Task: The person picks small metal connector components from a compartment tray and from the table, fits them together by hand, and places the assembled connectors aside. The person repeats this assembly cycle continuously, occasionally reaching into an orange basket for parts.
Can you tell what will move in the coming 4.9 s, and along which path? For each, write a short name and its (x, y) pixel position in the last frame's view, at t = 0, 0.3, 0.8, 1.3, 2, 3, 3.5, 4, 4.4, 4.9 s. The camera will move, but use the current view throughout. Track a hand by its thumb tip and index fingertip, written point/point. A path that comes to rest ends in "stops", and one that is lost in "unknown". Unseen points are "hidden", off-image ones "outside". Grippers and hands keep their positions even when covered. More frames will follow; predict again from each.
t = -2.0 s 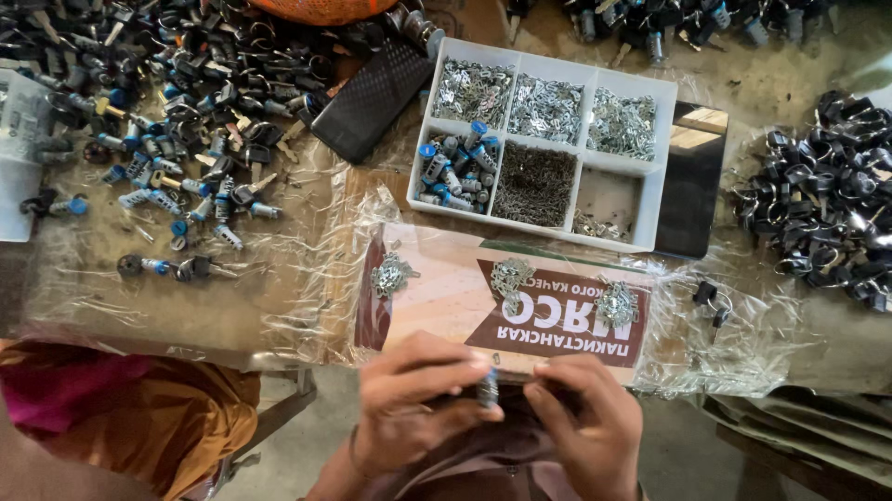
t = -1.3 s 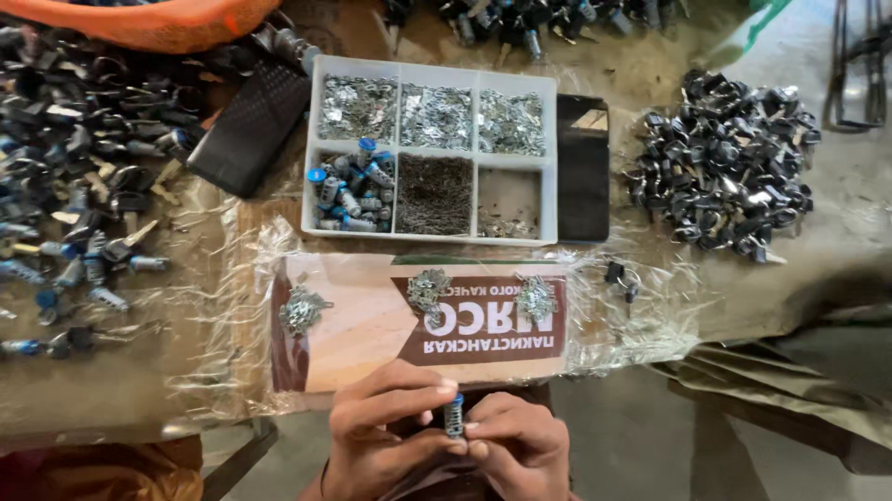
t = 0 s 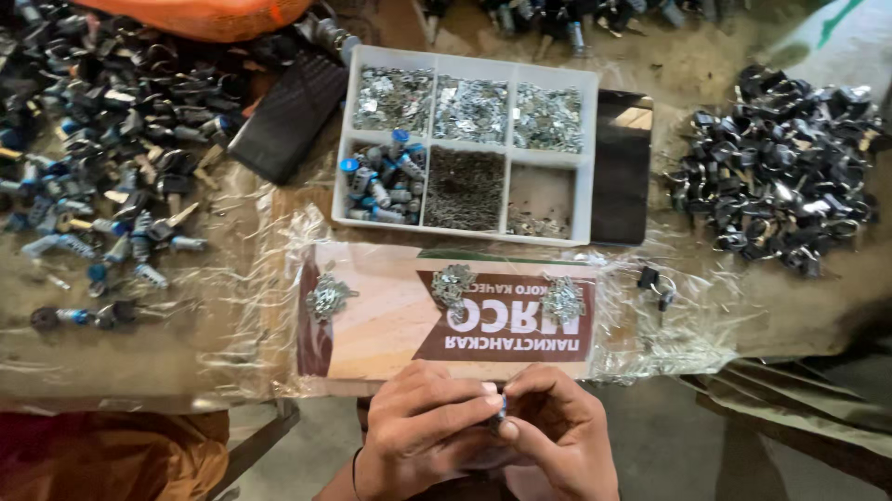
blue-capped metal lock cylinder: (498, 412) (485, 407) (498, 408) (518, 411) (526, 412) (527, 381) (513, 390) (495, 381) (491, 379) (486, 393)
pair of black-headed keys on a ring: (655, 285) (655, 285) (655, 285) (655, 285) (655, 285) (574, 385) (566, 393) (531, 379) (520, 377) (511, 391)
left hand: (498, 437)/(493, 397) (494, 436)/(480, 390) (506, 433)/(498, 385) (511, 430)/(512, 386) (516, 435)/(517, 388) (522, 386)/(527, 367) (510, 397)/(518, 378) (488, 386)/(476, 349) (490, 392)/(480, 371) (464, 403)/(460, 389)
right hand: (503, 430)/(510, 400) (560, 363)/(585, 339) (534, 383)/(570, 349) (532, 429)/(550, 423) (550, 419)/(564, 380) (582, 384)/(595, 360) (552, 402)/(558, 384) (531, 388)/(536, 360) (514, 387)/(521, 360) (521, 384)/(526, 365)

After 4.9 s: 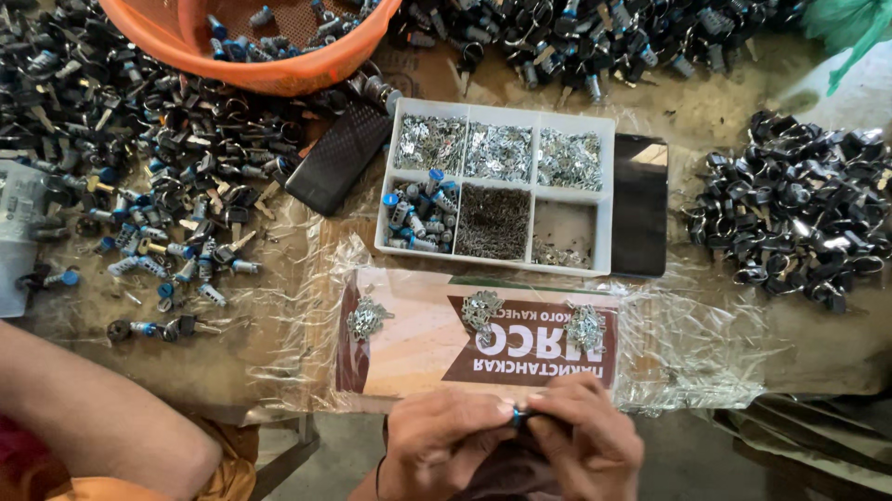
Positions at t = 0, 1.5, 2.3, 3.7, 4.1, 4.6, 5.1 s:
blue-capped metal lock cylinder: (511, 416) (504, 396) (468, 383) (477, 444) (478, 447) (481, 443) (498, 445)
pair of black-headed keys on a ring: (535, 415) (541, 357) stops
left hand: (490, 424)/(487, 410) (491, 412)/(490, 371) (467, 395)/(462, 360) (482, 451)/(468, 421) (482, 453)/(471, 423) (488, 451)/(478, 423) (503, 455)/(497, 425)
right hand: (545, 409)/(550, 390) (511, 427)/(505, 402) (522, 377)/(531, 368) (512, 425)/(515, 400) (493, 431)/(494, 424) (499, 443)/(497, 434) (571, 482)/(573, 471)

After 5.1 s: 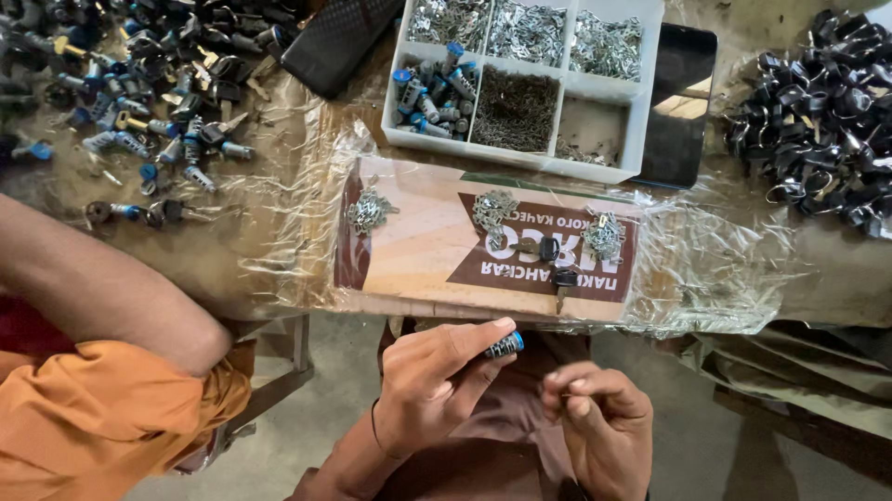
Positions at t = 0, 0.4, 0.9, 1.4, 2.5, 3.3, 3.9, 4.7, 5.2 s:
blue-capped metal lock cylinder: (505, 345) (514, 348) (471, 315) (509, 332) (472, 244) (490, 239) (509, 261) (523, 272) (527, 276)
left hand: (507, 358)/(505, 323) (515, 359)/(515, 324) (473, 320)/(463, 294) (508, 330)/(499, 310) (481, 271)/(467, 220) (494, 264)/(485, 211) (517, 282)/(505, 233) (524, 283)/(530, 237) (529, 295)/(531, 239)
right hand: (571, 395)/(574, 384) (538, 391)/(549, 377) (510, 327)/(513, 312) (537, 345)/(539, 319) (517, 139)/(526, 120) (538, 143)/(545, 136) (537, 272)/(537, 277) (544, 273)/(556, 264) (549, 279)/(544, 271)

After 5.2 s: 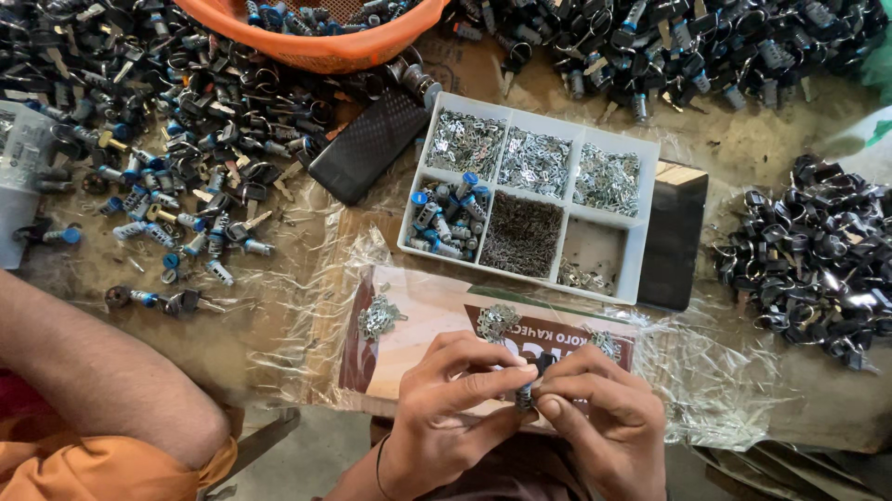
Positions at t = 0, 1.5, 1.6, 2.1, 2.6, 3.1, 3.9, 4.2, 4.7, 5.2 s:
blue-capped metal lock cylinder: (525, 395) (509, 409) (513, 412) (524, 431) (523, 431) (520, 431) (525, 464) (524, 461) (521, 447) (525, 439)
left hand: (526, 415)/(532, 370) (512, 430)/(508, 384) (520, 438)/(511, 385) (520, 455)/(524, 408) (518, 446)/(528, 410) (515, 456)/(520, 412) (526, 480)/(528, 443) (524, 481)/(528, 441) (524, 458)/(519, 429) (521, 451)/(526, 433)
right hand: (546, 396)/(542, 388) (530, 424)/(545, 418) (556, 409)/(573, 400) (543, 434)/(563, 434) (530, 450)/(544, 451) (555, 446)/(559, 417) (539, 467)/(545, 444) (542, 465)/(541, 443) (531, 468)/(542, 447) (524, 451)/(537, 438)

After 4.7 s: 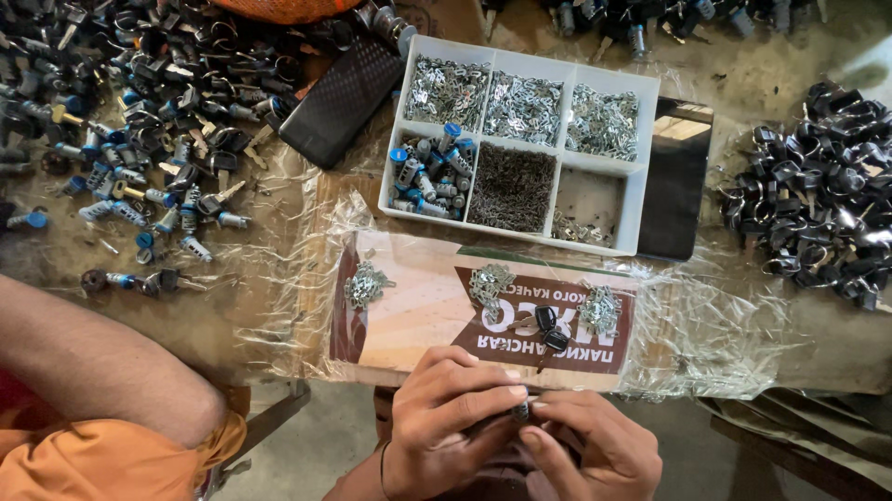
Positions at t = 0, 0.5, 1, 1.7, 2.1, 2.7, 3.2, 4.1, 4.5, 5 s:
blue-capped metal lock cylinder: (521, 408) (524, 400) (519, 400) (516, 401) (522, 394) (473, 366) (500, 394) (495, 402) (488, 401) (461, 368)
pair of black-headed keys on a ring: (551, 330) (551, 330) (551, 330) (551, 330) (551, 330) (558, 359) (531, 388) (527, 390) (528, 397) (577, 357)
left hand: (524, 419)/(516, 390) (521, 413)/(523, 394) (522, 410)/(514, 388) (514, 407)/(509, 383) (502, 411)/(521, 378) (474, 377)/(475, 351) (488, 401)/(489, 382) (478, 410)/(487, 382) (452, 405)/(460, 394) (461, 375)/(453, 356)
right hand: (533, 428)/(544, 407) (525, 412)/(537, 399) (526, 416)/(532, 399) (525, 423)/(533, 399) (536, 393)/(541, 369) (556, 362)/(565, 343) (526, 398)/(532, 376) (518, 417)/(525, 394) (549, 398)/(555, 374) (563, 352)/(573, 336)

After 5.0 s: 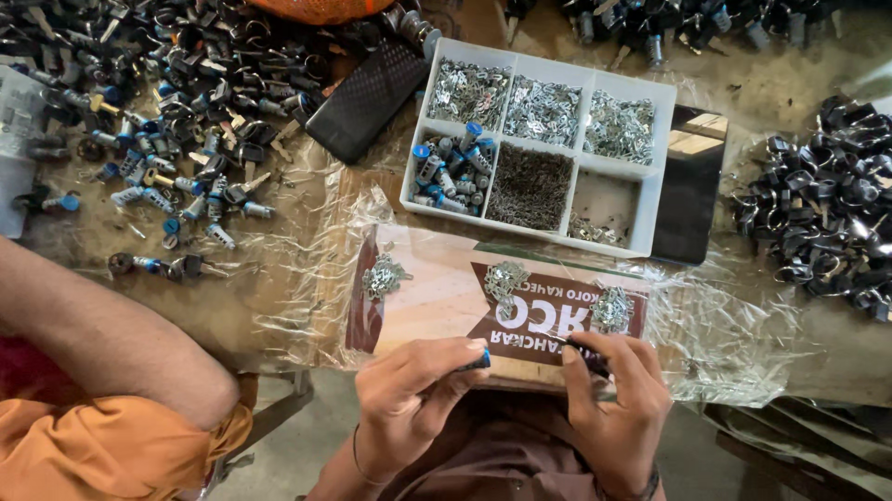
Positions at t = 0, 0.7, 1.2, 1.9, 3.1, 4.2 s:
blue-capped metal lock cylinder: (474, 362) (521, 390) (545, 410) (452, 371) (495, 397) (517, 406)
left hand: (473, 368)/(466, 349) (521, 402)/(516, 379) (521, 429)/(536, 398) (460, 392)/(454, 350) (497, 416)/(492, 371) (510, 428)/(515, 384)
right hand: (574, 352)/(584, 336) (561, 386)/(574, 365) (561, 418)/(554, 398) (491, 378)/(524, 335) (530, 421)/(537, 409) (529, 420)/(539, 390)

